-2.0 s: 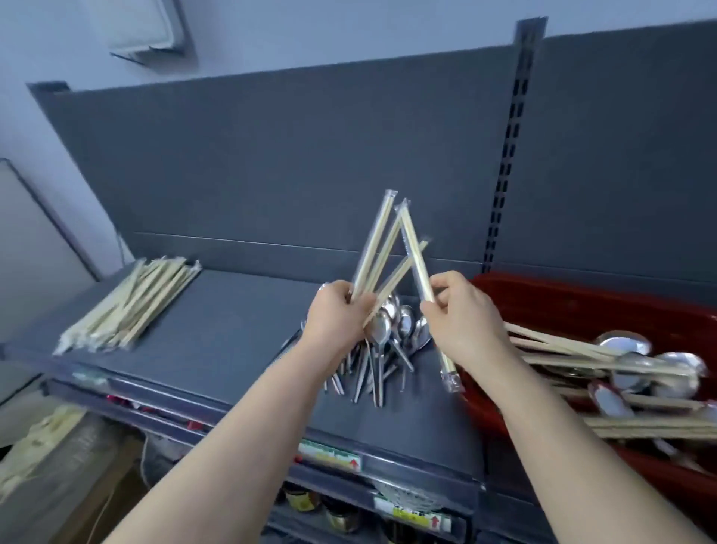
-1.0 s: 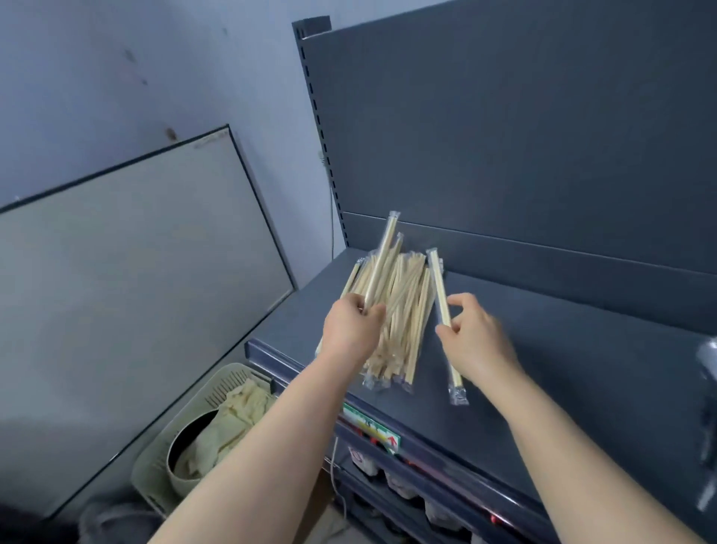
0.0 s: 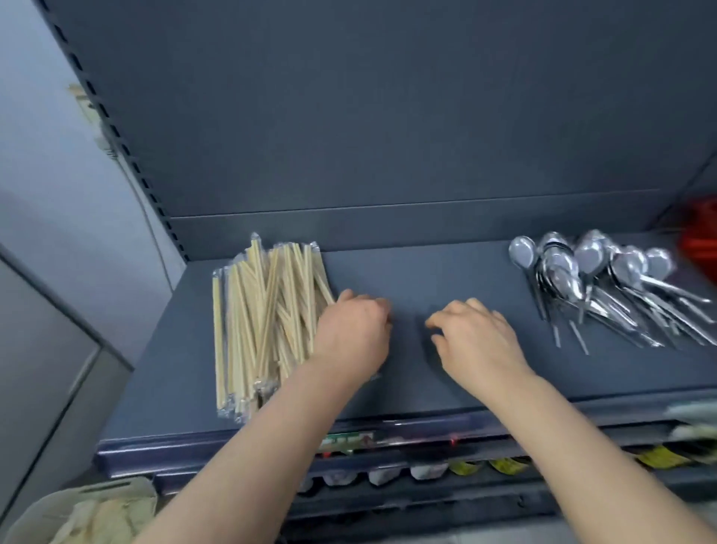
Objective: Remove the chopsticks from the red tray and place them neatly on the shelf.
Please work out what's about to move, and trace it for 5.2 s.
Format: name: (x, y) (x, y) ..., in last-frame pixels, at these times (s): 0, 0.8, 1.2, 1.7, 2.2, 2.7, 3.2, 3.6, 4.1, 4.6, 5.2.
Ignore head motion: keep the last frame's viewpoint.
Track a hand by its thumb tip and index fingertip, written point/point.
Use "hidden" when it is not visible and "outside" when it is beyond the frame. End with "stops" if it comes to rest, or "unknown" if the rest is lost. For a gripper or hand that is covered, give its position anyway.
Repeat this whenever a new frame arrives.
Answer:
bunch of wrapped chopsticks: hidden hidden hidden hidden outside outside outside outside outside outside (419, 359)
bunch of wrapped chopsticks: hidden hidden hidden outside outside outside outside outside outside outside (498, 350)
left hand: (383, 313)/(381, 315) outside outside outside outside outside outside outside outside outside (446, 397)/(395, 393)
right hand: (433, 325)/(422, 317) outside outside outside outside outside outside outside outside outside (509, 357)/(492, 331)

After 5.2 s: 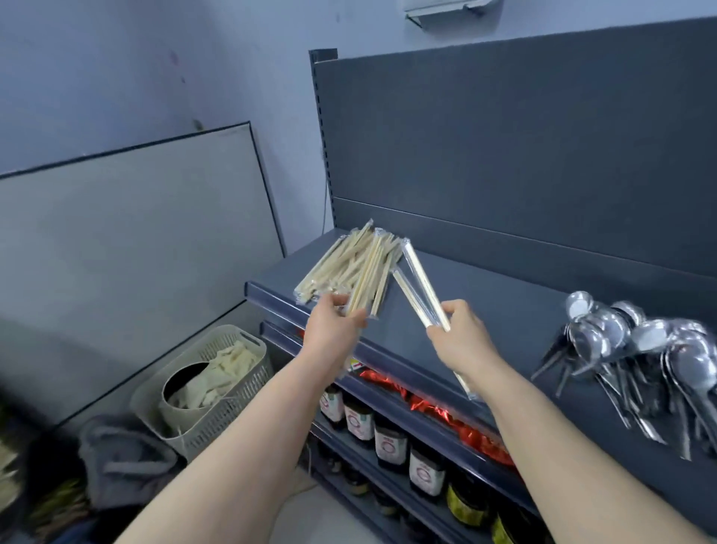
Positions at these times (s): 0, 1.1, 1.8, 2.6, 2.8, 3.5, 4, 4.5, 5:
bunch of wrapped chopsticks: (365, 280) (359, 260) hidden hidden hidden hidden hidden hidden hidden
bunch of wrapped chopsticks: (435, 317) (382, 277) hidden hidden hidden hidden hidden hidden hidden
metal spoon: hidden hidden hidden hidden hidden outside outside (702, 321) (603, 333)
metal spoon: hidden hidden hidden hidden hidden outside outside outside (669, 384)
left hand: (366, 304)/(347, 295) (358, 254)/(365, 255) (520, 354)/(529, 362) outside outside outside outside (698, 319)/(677, 307) (614, 333)/(600, 319)
right hand: (436, 322)/(441, 307) (389, 276)/(391, 280) (603, 387)/(613, 377) outside outside outside outside outside (687, 361)/(691, 370)

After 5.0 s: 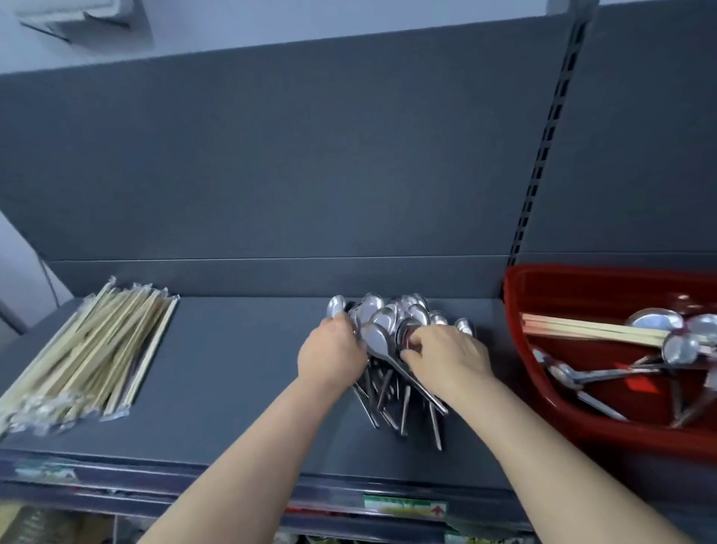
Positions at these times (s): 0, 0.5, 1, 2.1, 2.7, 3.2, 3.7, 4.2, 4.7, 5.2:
metal spoon: (605, 374) (617, 371) (628, 369) (610, 328) (408, 292) (374, 334) stops
metal spoon: (700, 402) (700, 402) (684, 395) (700, 367) (474, 300) (416, 346) hidden hidden hidden hidden
metal spoon: (580, 393) (580, 393) (580, 393) (580, 393) (580, 393) (580, 393) (580, 393) (580, 393) (586, 398) (588, 369)
metal spoon: (678, 368) (678, 368) (678, 368) (678, 368) (678, 368) (678, 368) (678, 368) (678, 368) (681, 364) (713, 327)
left hand: (354, 335)/(347, 322) (458, 312)/(466, 317) (636, 354)/(639, 359) (613, 316)/(623, 319) (404, 287)/(406, 292) (362, 315)/(366, 317) (440, 310)/(453, 309) (591, 353)/(597, 351) (594, 377)/(583, 368) (623, 375)/(576, 348)
right hand: (404, 341)/(412, 345) (525, 327)/(507, 320) outside outside (511, 313)/(491, 305) (414, 333)/(418, 337) (509, 324)/(492, 316) (710, 374)/(716, 371) outside/(713, 392) outside

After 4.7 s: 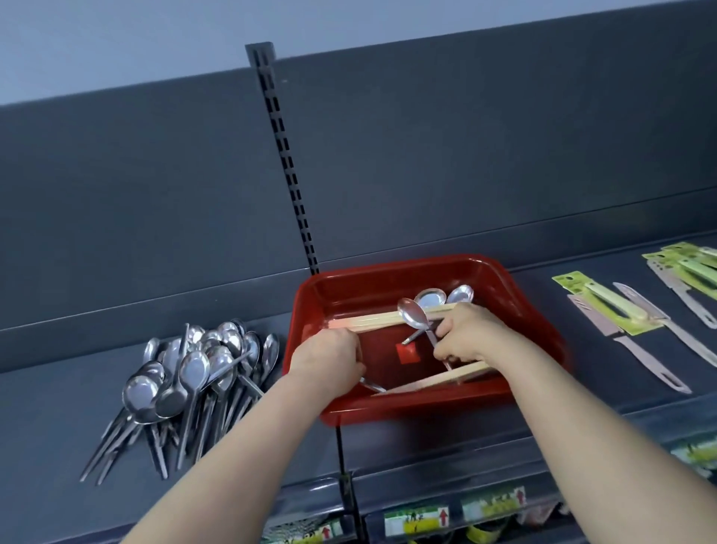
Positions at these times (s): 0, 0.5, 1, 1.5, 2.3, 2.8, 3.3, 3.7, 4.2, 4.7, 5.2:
metal spoon: (364, 381) (377, 354) (359, 312) (185, 351) hidden hidden hidden hidden hidden hidden hidden
metal spoon: (429, 334) (440, 300) (419, 305) (246, 338) hidden hidden hidden hidden hidden hidden hidden
bunch of wrapped chopsticks: (392, 319) (392, 319) (392, 319) (392, 319) (392, 319) (392, 319) (402, 320) (369, 285) (339, 249) (119, 333) outside
wrapped pair of chopsticks: hidden hidden hidden hidden hidden hidden (424, 315) (400, 332) (397, 297) (213, 363) outside
left hand: (359, 363)/(356, 357) (393, 354)/(366, 338) (356, 313)/(354, 316) (162, 349)/(167, 343) (179, 335)/(193, 335) (360, 320)/(366, 317) (376, 329)/(371, 322) (360, 299)/(352, 307) (331, 275)/(332, 281) (121, 374)/(120, 376) outside
right hand: (441, 355)/(442, 353) (452, 313)/(447, 309) (429, 316)/(424, 305) (248, 344)/(244, 322) (236, 343)/(234, 338) (422, 323)/(416, 319) (445, 324)/(437, 322) (425, 317)/(405, 312) (400, 293)/(392, 291) (197, 333)/(204, 334) outside

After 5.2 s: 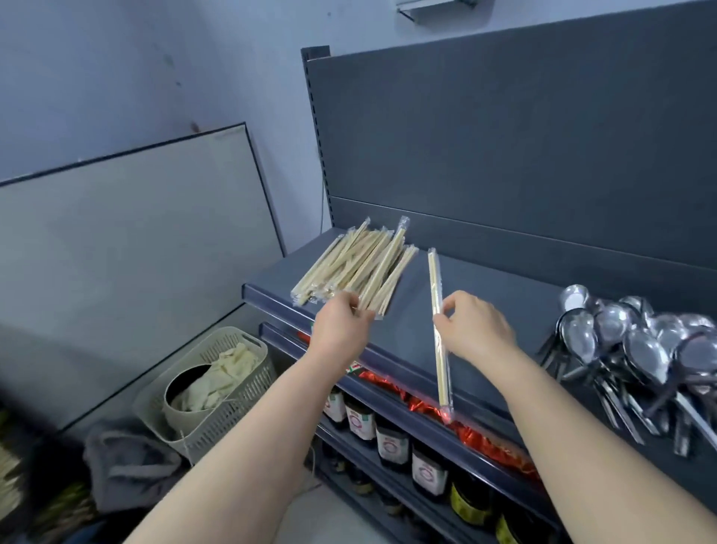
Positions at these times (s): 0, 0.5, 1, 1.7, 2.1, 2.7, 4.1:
bunch of wrapped chopsticks: (378, 280) (379, 257) (373, 267) hidden hidden hidden hidden
wrapped pair of chopsticks: (439, 332) (415, 285) (393, 279) (393, 279) hidden hidden hidden
left hand: (370, 308)/(364, 313) (367, 269)/(368, 262) (372, 266)/(386, 266) (594, 367)/(604, 376) outside outside outside
right hand: (444, 307)/(442, 306) (419, 269)/(421, 269) (415, 272)/(412, 266) outside/(705, 413) outside outside outside

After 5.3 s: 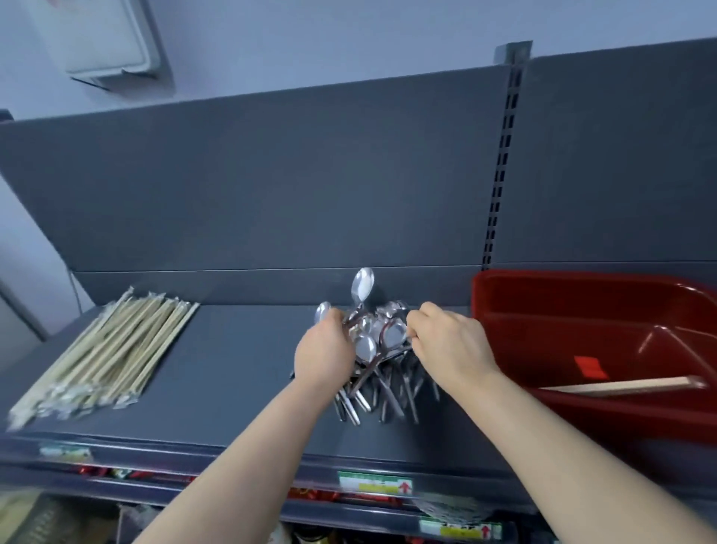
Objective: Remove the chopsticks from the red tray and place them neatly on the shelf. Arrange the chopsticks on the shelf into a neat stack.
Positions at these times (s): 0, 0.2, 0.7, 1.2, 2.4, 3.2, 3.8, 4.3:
metal spoon: (355, 308) (356, 333) hidden hidden hidden hidden hidden hidden
metal spoon: (401, 337) (389, 353) hidden hidden hidden hidden hidden hidden
wrapped pair of chopsticks: (622, 386) (622, 386) (622, 386) (622, 386) (480, 297) (337, 328) (61, 356) hidden
red plastic tray: (605, 353) (605, 353) (605, 353) (605, 353) (679, 348) (606, 345) hidden hidden
left hand: (336, 328)/(341, 324) (343, 339)/(345, 327) (355, 338)/(360, 328) (492, 321)/(499, 317) (456, 315)/(455, 313) (326, 355)/(319, 351) (80, 374)/(78, 369) (72, 323)/(77, 319)
right hand: (426, 350)/(419, 345) (410, 358)/(393, 351) (407, 342)/(402, 337) (550, 336)/(535, 327) (499, 340)/(481, 338) (398, 341)/(384, 340) (168, 372)/(168, 365) (113, 338)/(141, 318)

